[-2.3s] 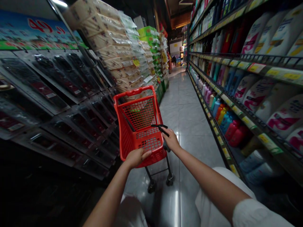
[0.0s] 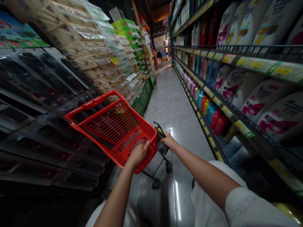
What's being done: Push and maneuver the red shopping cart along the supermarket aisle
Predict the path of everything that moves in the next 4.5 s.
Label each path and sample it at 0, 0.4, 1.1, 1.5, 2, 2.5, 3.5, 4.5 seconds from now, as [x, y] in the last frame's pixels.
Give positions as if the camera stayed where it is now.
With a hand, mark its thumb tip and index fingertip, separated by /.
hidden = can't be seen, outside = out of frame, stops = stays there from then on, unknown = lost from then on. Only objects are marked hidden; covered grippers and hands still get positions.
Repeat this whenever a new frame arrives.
red shopping cart: [121, 134] [121, 134] [120, 132] [119, 133] [117, 135] [116, 135] [114, 136] [113, 136]
gray and yellow cleaning cloth: [161, 139] [162, 140] [162, 131] [155, 138] [158, 141] [156, 139] [162, 138] [163, 135]
left hand: [150, 142]/[145, 153] [149, 140]/[146, 151] [153, 137]/[153, 146] unknown
right hand: [161, 142]/[158, 138] [160, 141]/[159, 138] [160, 131]/[158, 126] [155, 138]/[154, 128] [158, 139]/[156, 131] [157, 140]/[155, 131] [160, 142]/[158, 134] [159, 135]/[159, 132]

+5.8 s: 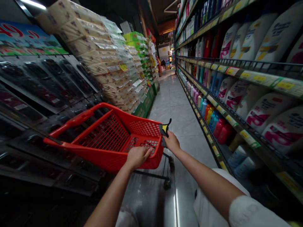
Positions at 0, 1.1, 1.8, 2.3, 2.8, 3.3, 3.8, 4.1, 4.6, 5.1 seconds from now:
gray and yellow cleaning cloth: [164, 133] [171, 132] [170, 137] [169, 140] [169, 138] [167, 136] [165, 136] [172, 129] [171, 126] [170, 132]
left hand: [153, 148]/[148, 156] [158, 149]/[154, 156] [157, 147]/[153, 154] [157, 146]/[153, 153] [159, 143]/[156, 149] [160, 140]/[156, 147] [161, 143]/[157, 149] [161, 144]/[157, 151] [162, 147]/[158, 154] [162, 143]/[159, 150]
right hand: [163, 138]/[161, 136] [168, 132]/[168, 131] [166, 135]/[166, 133] [166, 141]/[165, 139] [166, 138]/[164, 135] [167, 141]/[165, 138] [168, 143]/[164, 139] [169, 134]/[167, 129] [169, 134]/[168, 130] [168, 139]/[166, 135]

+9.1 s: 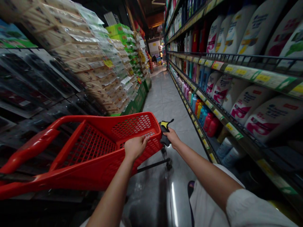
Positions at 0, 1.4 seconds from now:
red shopping cart: [95, 153] [88, 162]
left hand: [148, 137]/[144, 144] [137, 142]/[134, 150]

